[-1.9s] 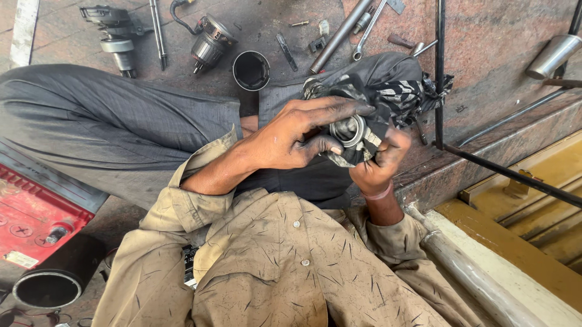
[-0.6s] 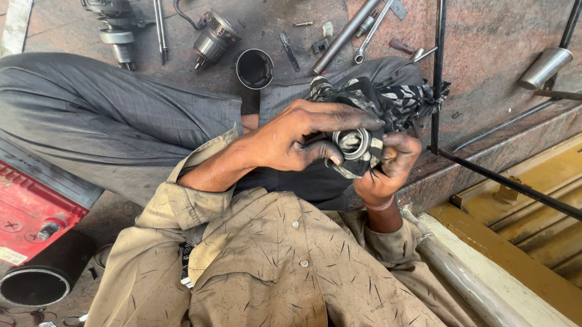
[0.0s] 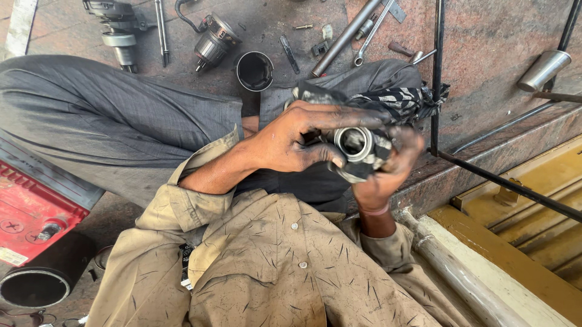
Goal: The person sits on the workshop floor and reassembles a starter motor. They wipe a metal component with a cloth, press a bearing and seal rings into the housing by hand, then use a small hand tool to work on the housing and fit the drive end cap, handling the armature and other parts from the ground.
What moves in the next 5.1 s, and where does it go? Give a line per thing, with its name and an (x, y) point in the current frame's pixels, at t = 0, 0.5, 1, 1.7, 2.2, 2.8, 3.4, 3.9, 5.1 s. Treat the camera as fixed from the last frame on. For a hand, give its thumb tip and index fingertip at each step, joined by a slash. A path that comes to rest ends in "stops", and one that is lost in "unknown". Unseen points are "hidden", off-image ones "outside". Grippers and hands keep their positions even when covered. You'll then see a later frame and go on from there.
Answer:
steel ball bearing: (353, 142) (348, 142) (350, 134) (351, 130) (353, 127) (350, 133) (347, 122) (337, 126) (329, 111)
black and white patterned cloth: (382, 107) (381, 106) (385, 107) (384, 106) (385, 105) (386, 104) (392, 124) (385, 105) (495, 153)
left hand: (339, 169)/(373, 122) (333, 162)/(371, 122) (340, 165)/(372, 112) (344, 159)/(369, 108) (345, 155)/(371, 105) (341, 159)/(368, 113) (343, 150)/(359, 103) (331, 150)/(342, 121) (343, 131)/(339, 95)
right hand: (352, 156)/(396, 131) (351, 156)/(384, 133) (356, 156)/(410, 129) (353, 144)/(389, 120) (352, 148)/(401, 117) (348, 138)/(383, 121) (402, 134)/(418, 130) (350, 125)/(355, 110) outside

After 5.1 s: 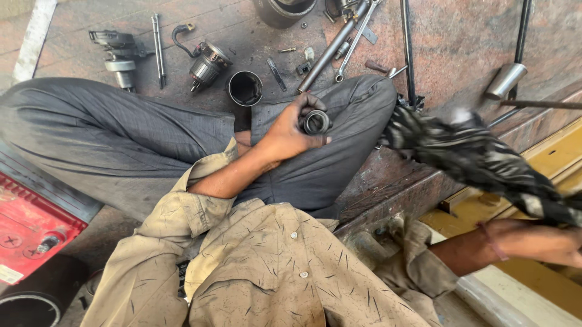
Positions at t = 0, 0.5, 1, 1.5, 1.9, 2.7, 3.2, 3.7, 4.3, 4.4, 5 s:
steel ball bearing: (316, 122) (293, 110) (273, 85) (276, 50) (281, 59) (287, 54) (280, 56) (278, 56) (269, 34) (273, 45) (268, 30)
black and white patterned cloth: (473, 156) (409, 131) stops
left hand: (330, 140)/(324, 107) (281, 72)/(329, 90) (252, 29)/(299, 60) (228, 6)/(270, 52) (256, 33)/(276, 61) (269, 54)/(285, 55) (262, 44)/(277, 60) (255, 40)/(272, 59) (236, 22)/(269, 50) (244, 28)/(271, 54) (221, 10)/(270, 39)
right hand: (574, 219)/outside (421, 127)/(432, 113) (267, 107)/(274, 65) (267, 69)/(283, 36) (275, 75)/(290, 46) (308, 46)/(302, 50) (284, 62)/(293, 45) (294, 50)/(289, 47) (294, 63)/(294, 30) (292, 63)/(314, 23) (314, 60)/(302, 30)

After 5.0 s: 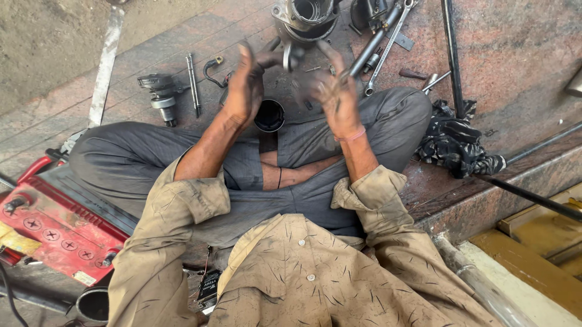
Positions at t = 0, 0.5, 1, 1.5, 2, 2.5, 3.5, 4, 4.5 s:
steel ball bearing: (288, 56) (291, 56) (300, 77) (300, 75) (300, 77) (305, 71) (312, 72) hidden hidden
left hand: (241, 47)/(292, 63) (247, 48)/(294, 61) (261, 51)/(299, 78) (263, 52)/(298, 75) (262, 51)/(300, 75) (273, 43)/(300, 58) (281, 62)/(304, 74) (233, 24)/(268, 36) (263, 49)/(281, 52)
right hand: (338, 80)/(327, 48) (352, 74)/(322, 48) (289, 97)/(305, 57) (328, 69)/(310, 79) (290, 93)/(303, 59) (310, 83)/(317, 58) (308, 90)/(313, 61) unknown

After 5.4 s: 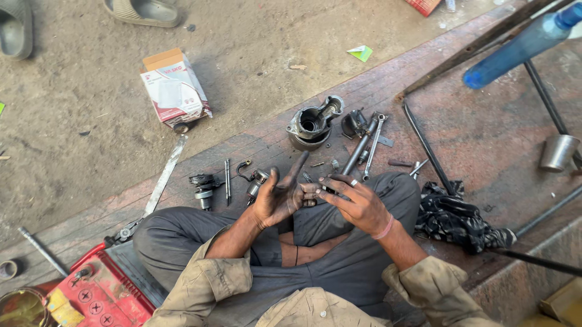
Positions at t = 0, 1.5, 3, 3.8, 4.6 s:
steel ball bearing: (325, 186) (313, 167) (323, 193) (328, 196) (409, 162)
left hand: (272, 168)/(309, 153) (270, 159)/(288, 150) (303, 176)/(303, 154) (299, 189)/(302, 160) (301, 178)/(286, 152)
right hand: (335, 202)/(326, 194) (332, 209)/(336, 176) (319, 202)/(323, 183) (320, 205)/(327, 182) (390, 162)/(401, 144)

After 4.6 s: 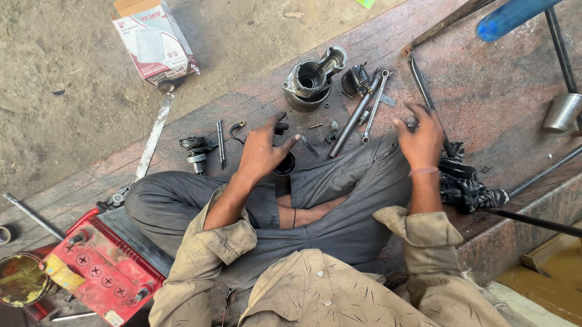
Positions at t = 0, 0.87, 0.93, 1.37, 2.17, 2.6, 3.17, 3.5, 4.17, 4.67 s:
steel ball bearing: (411, 123) (406, 98) stops
cast metal starter housing: (313, 75) (310, 93) (308, 95) (307, 103) (306, 105) (303, 110) stops
small flat scraper blade: (309, 146) (309, 146) (309, 146) (309, 146) (309, 146) (309, 146) (309, 146) (307, 142) (316, 121) (320, 125)
left hand: (299, 140)/(282, 113) (277, 170)/(295, 143) (277, 172)/(295, 143) (289, 131)/(274, 102) (291, 126)/(279, 108) (292, 138)/(281, 122) (302, 145)/(285, 119) (297, 141)/(281, 112) (312, 145)/(290, 98) (307, 142)/(293, 102)
right hand: (391, 123)/(404, 103) (345, 60)/(320, 56) (342, 66)/(320, 61) (344, 69)/(318, 75) (340, 61)/(337, 67) (325, 67)/(319, 78) (349, 118)/(350, 116) (307, 150)/(311, 142) (326, 127)/(324, 122) (330, 134)/(328, 134)

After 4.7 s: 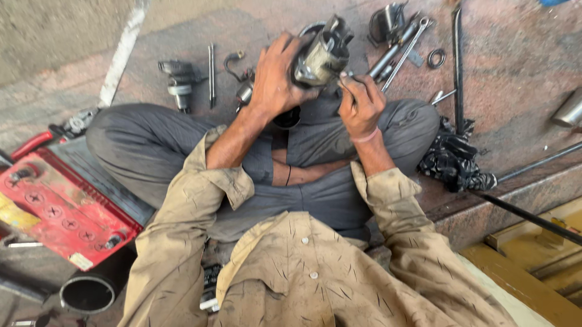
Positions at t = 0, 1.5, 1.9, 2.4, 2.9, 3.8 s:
small flat scraper blade: (338, 74) (324, 82) (323, 83) (322, 77) (320, 79) hidden
right hand: (343, 86)/(341, 86) (338, 85)/(334, 84) (338, 81)/(337, 81) (339, 83)/(334, 79) (333, 86)/(331, 84) (331, 69)/(333, 67)

